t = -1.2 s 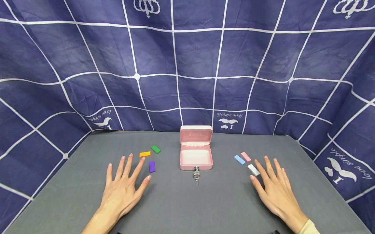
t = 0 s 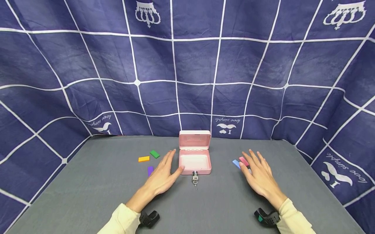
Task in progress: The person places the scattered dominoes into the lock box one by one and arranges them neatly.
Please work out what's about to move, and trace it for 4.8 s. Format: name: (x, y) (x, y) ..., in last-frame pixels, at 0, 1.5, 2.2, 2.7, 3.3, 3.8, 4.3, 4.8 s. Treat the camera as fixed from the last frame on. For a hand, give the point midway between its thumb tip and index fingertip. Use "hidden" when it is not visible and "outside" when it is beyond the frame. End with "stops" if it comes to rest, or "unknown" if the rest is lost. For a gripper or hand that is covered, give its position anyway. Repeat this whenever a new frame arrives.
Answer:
light blue domino: (237, 164) (235, 162) (234, 161) (233, 158) (228, 154) (218, 150) (205, 150) (191, 152)
right hand: (241, 160) (235, 163) (236, 164) (235, 161) (228, 157) (218, 153) (204, 153) (191, 155)

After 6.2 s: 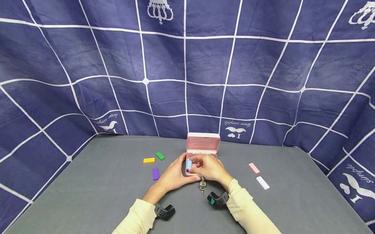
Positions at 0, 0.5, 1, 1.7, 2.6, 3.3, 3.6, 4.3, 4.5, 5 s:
right hand: (187, 168) (188, 169) (187, 168) (188, 169) (190, 169) (190, 169) (190, 169) (193, 166) (195, 165) (205, 164)

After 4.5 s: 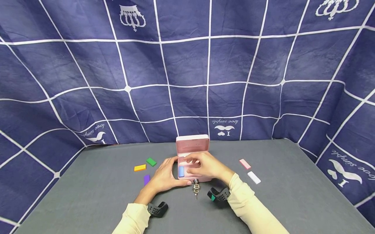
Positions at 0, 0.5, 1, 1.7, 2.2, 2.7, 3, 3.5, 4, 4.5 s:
right hand: (184, 168) (192, 165) (203, 159) (214, 155) (223, 156) (232, 156) (235, 158) (242, 165) stops

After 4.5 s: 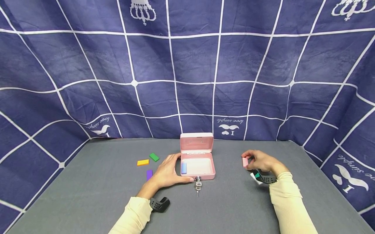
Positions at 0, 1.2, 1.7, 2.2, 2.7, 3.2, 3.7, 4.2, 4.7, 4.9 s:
pink domino: (245, 162) (242, 163) (240, 159) (238, 154) (233, 151) (228, 152) (222, 154) (216, 157) (210, 161) (208, 162)
right hand: (244, 166) (240, 166) (238, 161) (235, 155) (230, 153) (225, 155) (219, 156) (213, 160) (208, 163) (206, 164)

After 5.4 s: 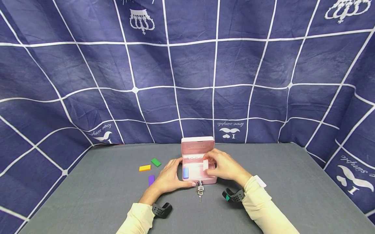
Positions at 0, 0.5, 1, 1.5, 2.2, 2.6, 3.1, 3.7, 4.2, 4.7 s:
pink domino: (206, 165) (201, 166) (199, 169) (198, 169) (193, 170) (192, 171) stops
right hand: (204, 168) (199, 169) (196, 171) (194, 171) (190, 173) stops

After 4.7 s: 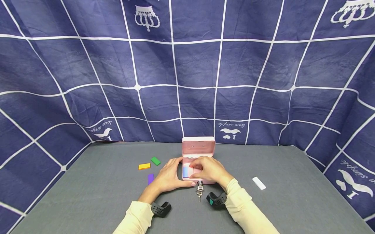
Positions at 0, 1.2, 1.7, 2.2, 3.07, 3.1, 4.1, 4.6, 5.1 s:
right hand: (188, 174) (188, 174) (191, 174) (195, 174) (208, 167) (208, 167) (229, 164) (237, 164) (245, 169)

